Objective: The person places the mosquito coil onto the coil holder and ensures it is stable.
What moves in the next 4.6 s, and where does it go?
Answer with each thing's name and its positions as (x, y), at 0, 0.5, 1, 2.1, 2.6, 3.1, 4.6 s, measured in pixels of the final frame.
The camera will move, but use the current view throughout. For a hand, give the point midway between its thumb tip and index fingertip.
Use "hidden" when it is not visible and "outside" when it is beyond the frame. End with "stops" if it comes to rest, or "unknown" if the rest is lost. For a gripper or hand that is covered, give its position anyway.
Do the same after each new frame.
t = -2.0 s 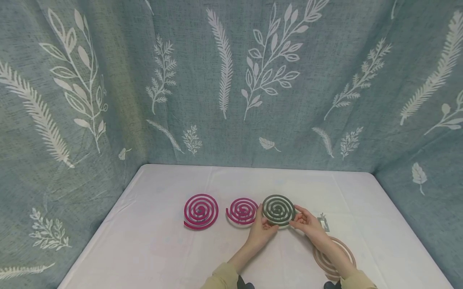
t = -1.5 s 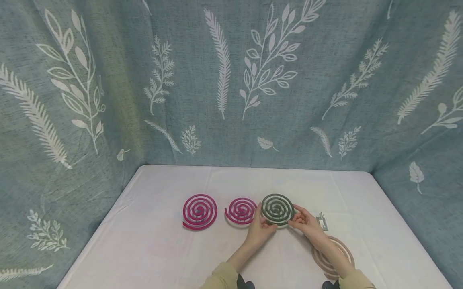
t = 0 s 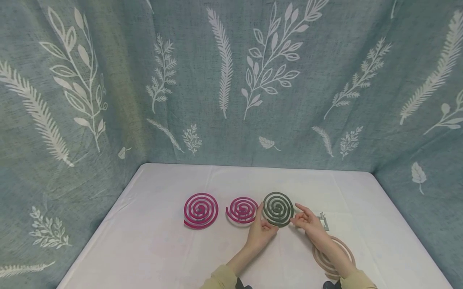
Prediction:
tan mosquito coil: (333, 256) (333, 256) (333, 256) (333, 256) (333, 256) (334, 255) (325, 251)
left hand: (260, 213) (259, 214) (261, 216) (286, 246) (304, 259) (309, 258) (302, 245)
right hand: (283, 209) (282, 210) (283, 210) (313, 228) (332, 246) (331, 249) (324, 250)

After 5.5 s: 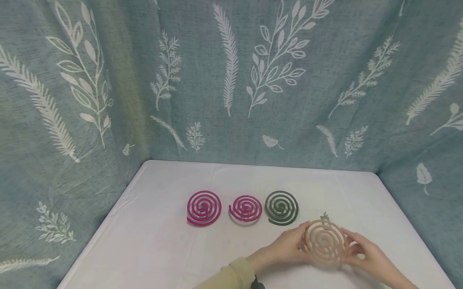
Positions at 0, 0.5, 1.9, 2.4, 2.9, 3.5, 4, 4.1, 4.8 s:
tan mosquito coil: (326, 242) (326, 222) (328, 216) (328, 219) (326, 215) stops
left hand: (300, 236) (301, 220) (304, 218) (303, 220) (302, 216) stops
right hand: (327, 241) (333, 224) (333, 217) (332, 220) (330, 215) stops

